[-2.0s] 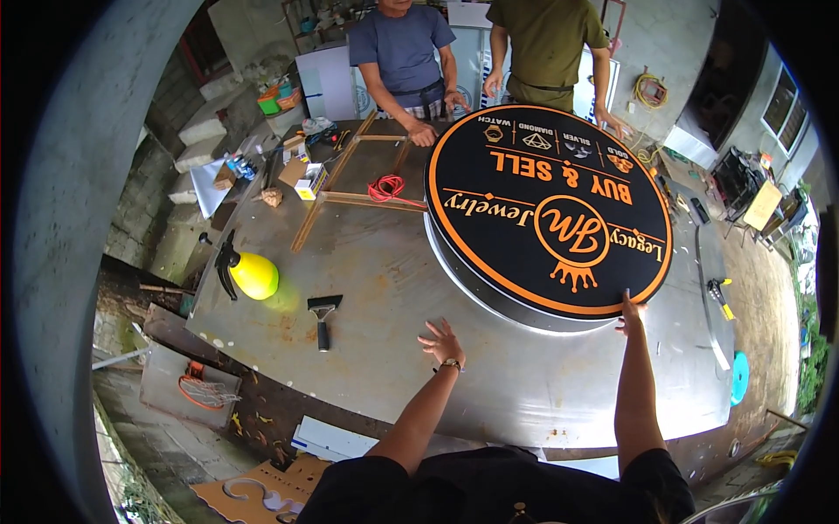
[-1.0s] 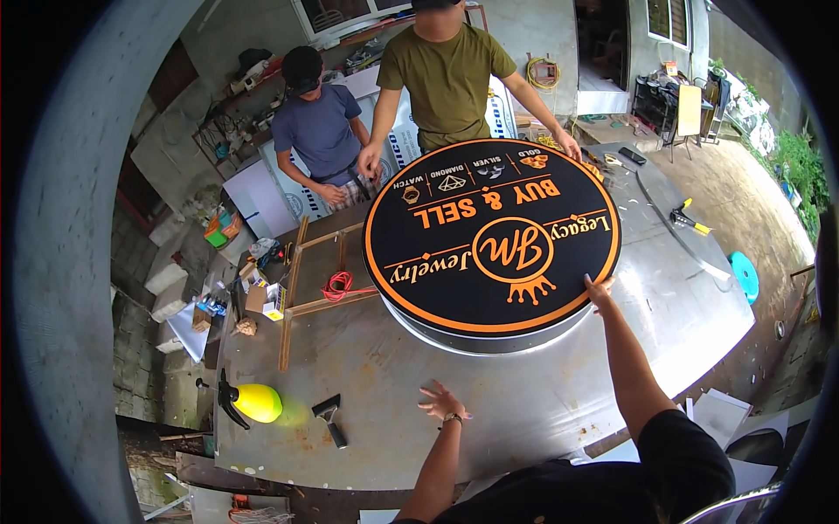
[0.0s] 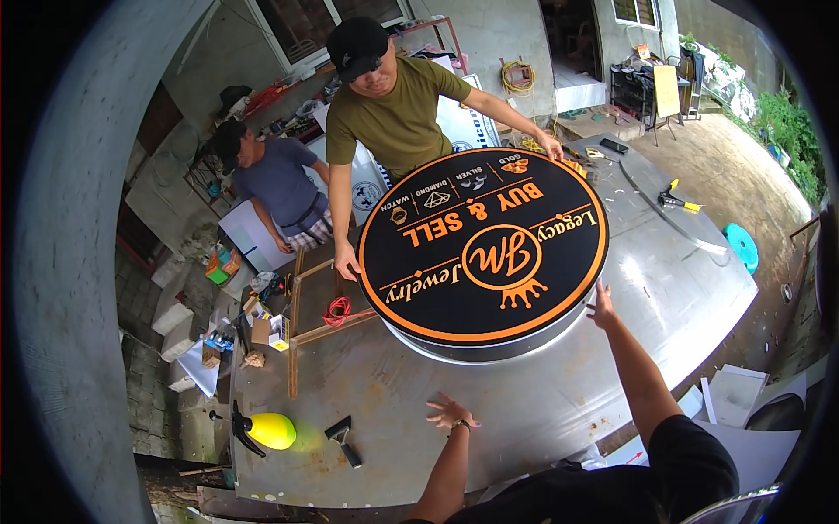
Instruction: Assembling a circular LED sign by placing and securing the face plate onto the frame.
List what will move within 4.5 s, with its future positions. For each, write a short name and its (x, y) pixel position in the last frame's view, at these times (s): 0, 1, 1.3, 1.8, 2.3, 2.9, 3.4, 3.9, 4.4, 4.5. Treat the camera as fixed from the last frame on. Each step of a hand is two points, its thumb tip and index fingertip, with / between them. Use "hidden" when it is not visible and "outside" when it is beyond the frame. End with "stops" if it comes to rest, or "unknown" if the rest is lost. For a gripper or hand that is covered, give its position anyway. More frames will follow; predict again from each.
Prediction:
right hand: (596, 279)/(606, 286) (647, 328)/(637, 320) (657, 320)/(649, 316) (646, 351)/(653, 352) (643, 359)/(652, 357) (642, 363)/(652, 362) stops

